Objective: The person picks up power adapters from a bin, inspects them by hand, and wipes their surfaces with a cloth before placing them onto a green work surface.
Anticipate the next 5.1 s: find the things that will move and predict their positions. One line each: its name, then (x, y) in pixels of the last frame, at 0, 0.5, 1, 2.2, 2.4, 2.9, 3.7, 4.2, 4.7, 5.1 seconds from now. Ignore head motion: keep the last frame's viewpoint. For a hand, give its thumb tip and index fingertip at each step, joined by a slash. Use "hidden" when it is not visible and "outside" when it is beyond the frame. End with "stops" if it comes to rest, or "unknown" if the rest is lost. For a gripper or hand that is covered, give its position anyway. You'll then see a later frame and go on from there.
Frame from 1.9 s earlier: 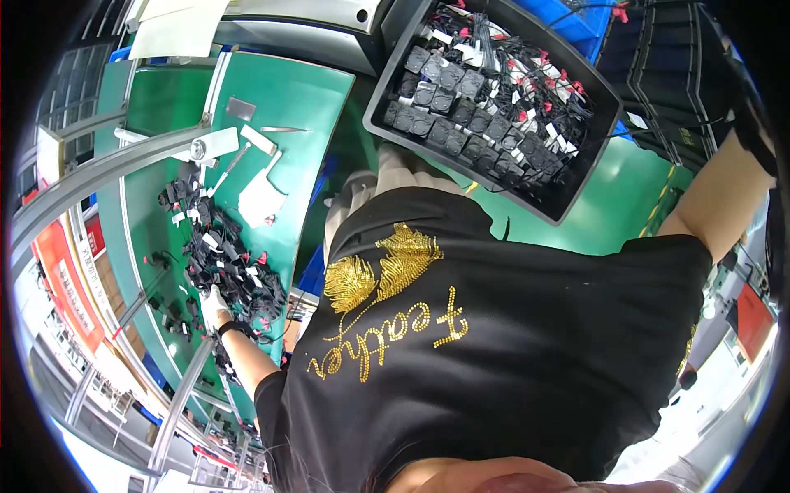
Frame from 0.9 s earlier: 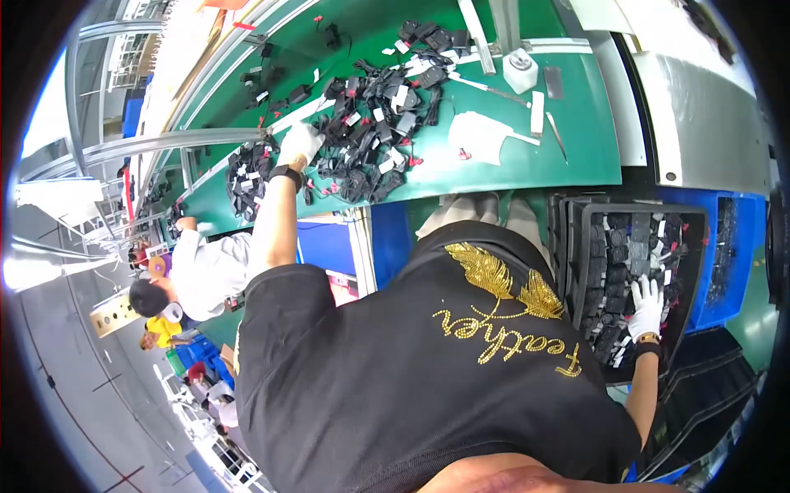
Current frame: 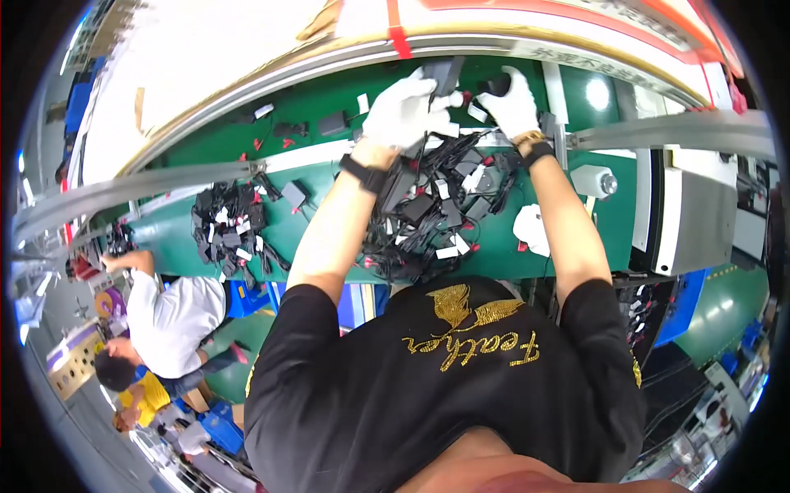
black power adapter with cable: (442, 75) (449, 191) (509, 256) (526, 281) (510, 281) (505, 299) (351, 305) (431, 267) (488, 264) (435, 261)
black power adapter with cable: (495, 86) (536, 202) (567, 262) (563, 295) (570, 267) (542, 274) (381, 276) (456, 247) (506, 247) (452, 245)
white wiping cloth: (532, 229) hidden hidden hidden hidden hidden (533, 224) (558, 177) (490, 201) (441, 209)
left hand: (418, 80)/(448, 73) (421, 179)/(448, 144) (506, 240)/(504, 210) (524, 284)/(525, 240) (533, 306)/(515, 246) (541, 301)/(528, 269) (393, 295)/(372, 267) (460, 266)/(432, 242) (505, 268)/(488, 241) (464, 260)/(432, 242)
right hand: (484, 93)/(507, 66) (575, 222)/(545, 149) (570, 266)/(563, 216) (529, 302)/(570, 266) (543, 291)/(584, 245) (538, 288)/(560, 242) (551, 212)/(547, 210) (565, 188)/(561, 172) (506, 205)/(480, 193) (455, 210)/(426, 207)

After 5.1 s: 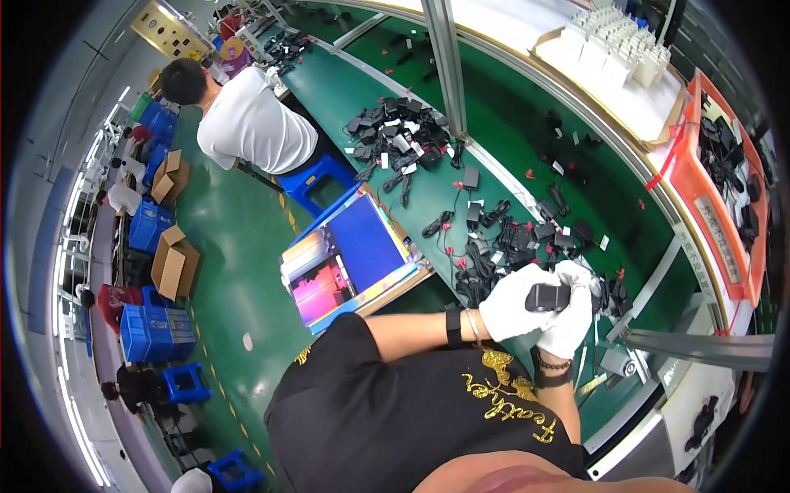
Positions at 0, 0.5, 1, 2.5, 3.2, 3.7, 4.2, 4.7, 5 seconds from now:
black power adapter with cable: (541, 297) (452, 227) (377, 224) (443, 218) (472, 276) (506, 299) (535, 366) (528, 346) (525, 352)
black power adapter with cable: (560, 297) (482, 232) (406, 233) (471, 232) (498, 290) (539, 304) (559, 370) (546, 360) (547, 347)
white wiping cloth: (575, 274) (573, 223) hidden hidden hidden hidden (578, 359) (582, 387) (553, 366)
black power adapter with cable: hidden hidden (537, 156) (545, 179) (525, 190) hidden hidden hidden hidden
left hand: (553, 314)/(555, 283) (474, 246)/(466, 218) (397, 238)/(391, 216) (462, 242)/(459, 211) (487, 303)/(488, 272) (526, 323)/(531, 286) (543, 377)/(557, 355) (532, 374)/(544, 345) (532, 372)/(544, 352)
right hand: (579, 282)/(566, 266) (570, 224)/(564, 220) (534, 154)/(542, 145) (523, 223)/(516, 217) (592, 248)/(593, 235) (586, 295)/(595, 273) (569, 367)/(577, 350) (569, 391)/(577, 374) (545, 377)/(549, 357)

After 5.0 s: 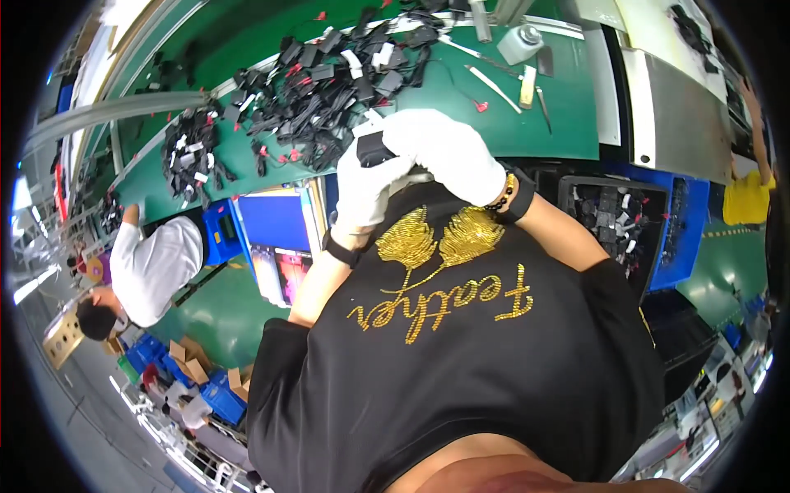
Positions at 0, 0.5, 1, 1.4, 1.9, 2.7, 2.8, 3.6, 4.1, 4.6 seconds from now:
black power adapter with cable: (373, 149) (321, 139) (346, 141) (361, 152) (368, 157) (341, 127) (341, 130) (380, 172) (401, 199) (400, 206)
black power adapter with cable: (386, 120) (349, 108) (361, 102) (381, 115) (391, 122) (391, 132) (386, 137) (412, 205) (423, 243) (420, 246)
white wiping cloth: (401, 127) (467, 75) stops
white toothbrush: (475, 54) (458, 45) (364, 103) (421, 81) (415, 104) (456, 89) (421, 137) (444, 175) (434, 217) (433, 221)
left hand: (404, 153)/(397, 125) (357, 131)/(325, 105) (370, 129)/(336, 110) (387, 137)/(359, 117) (390, 143)/(366, 123) (373, 137)/(372, 109) (363, 141)/(373, 124) (386, 208)/(412, 168) (394, 245)/(428, 201) (396, 251)/(429, 205)
right hand: (418, 142)/(396, 124) (467, 56)/(473, 47) (414, 109)/(380, 93) (443, 111)/(409, 88) (450, 116)/(421, 94) (472, 113)/(454, 93) (455, 142)/(444, 131) (458, 180)/(463, 179) (452, 206)/(453, 188) (453, 229)/(460, 206)

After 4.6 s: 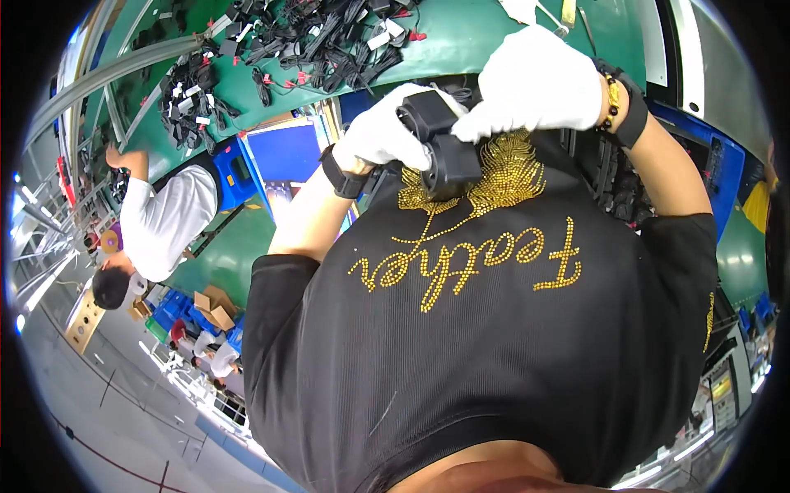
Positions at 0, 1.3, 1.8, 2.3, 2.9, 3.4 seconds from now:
black power adapter with cable: (426, 115) (437, 106) (405, 70) (370, 40) (380, 32) (393, 26)
black power adapter with cable: (452, 164) (459, 152) (455, 93) (421, 34) (429, 23) outside
white toothbrush: (474, 124) (494, 105) (481, 9) outside stops
left hand: (423, 169)/(462, 115) (447, 146)/(452, 118) (447, 97)/(438, 66) (419, 49)/(391, 26) (426, 42)/(402, 9) (429, 27)/outside
right hand: (496, 142)/(502, 116) (518, 115)/(518, 102) (518, 28)/(496, 13) (443, 29)/(417, 11) outside outside

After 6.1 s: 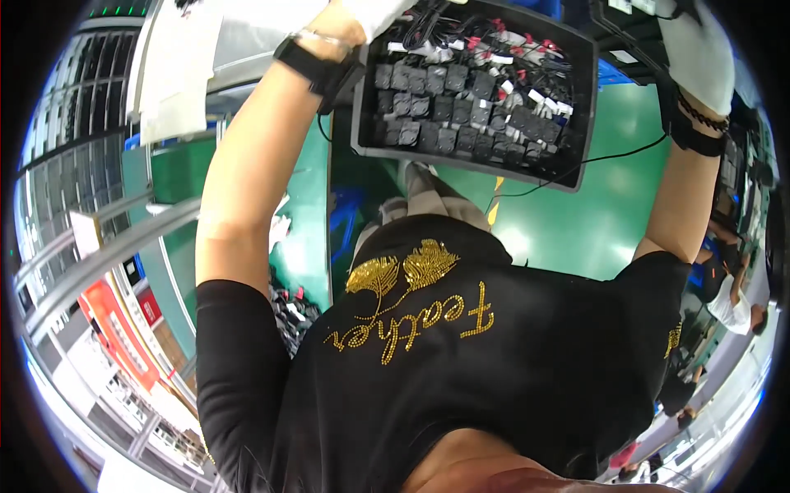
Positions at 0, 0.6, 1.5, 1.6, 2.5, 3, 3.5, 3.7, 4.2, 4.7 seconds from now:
black power adapter with cable: hidden hidden hidden hidden (225, 228) (222, 338) (227, 370) (237, 352) (243, 338) (250, 338)
black power adapter with cable: hidden hidden hidden hidden (220, 227) (200, 261) (213, 325) (222, 330) (235, 313) (236, 315)
left hand: outside (394, 105)/(396, 98) (359, 215)/(361, 208) (359, 214)/(360, 206) (228, 229)/(223, 230) (209, 349)/(207, 325) (218, 379)/(211, 362) (227, 358)/(224, 345) (248, 328)/(230, 331) (251, 320)/(231, 334)

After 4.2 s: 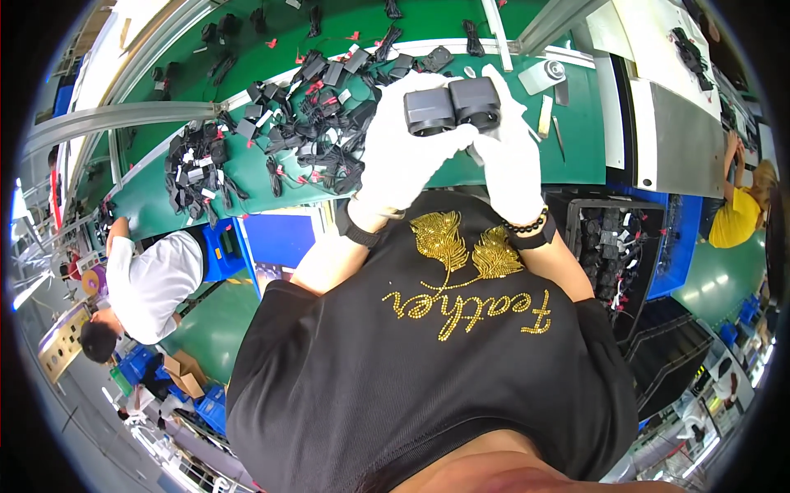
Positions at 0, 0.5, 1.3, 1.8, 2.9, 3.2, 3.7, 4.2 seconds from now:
black power adapter with cable: (430, 111) (449, 134) (486, 50) (471, 42) hidden hidden hidden hidden
black power adapter with cable: (474, 102) (489, 115) (516, 58) (521, 55) hidden hidden hidden hidden
black power adapter with cable: hidden hidden outside outside outside (411, 60) (419, 140) (418, 77)
left hand: (473, 137)/(434, 85) (489, 144)/(459, 102) (447, 38)/(449, 15) (409, 8)/outside outside (419, 78)/(401, 67) (424, 151)/(416, 140) (432, 93)/(407, 73)
right hand: (469, 131)/(483, 75) (497, 109)/(483, 83) (522, 56)/(496, 31) (449, 63)/(474, 25) (693, 347)/(722, 327) (619, 327)/(631, 303) (587, 321)/(585, 306) (574, 200)/(579, 183)

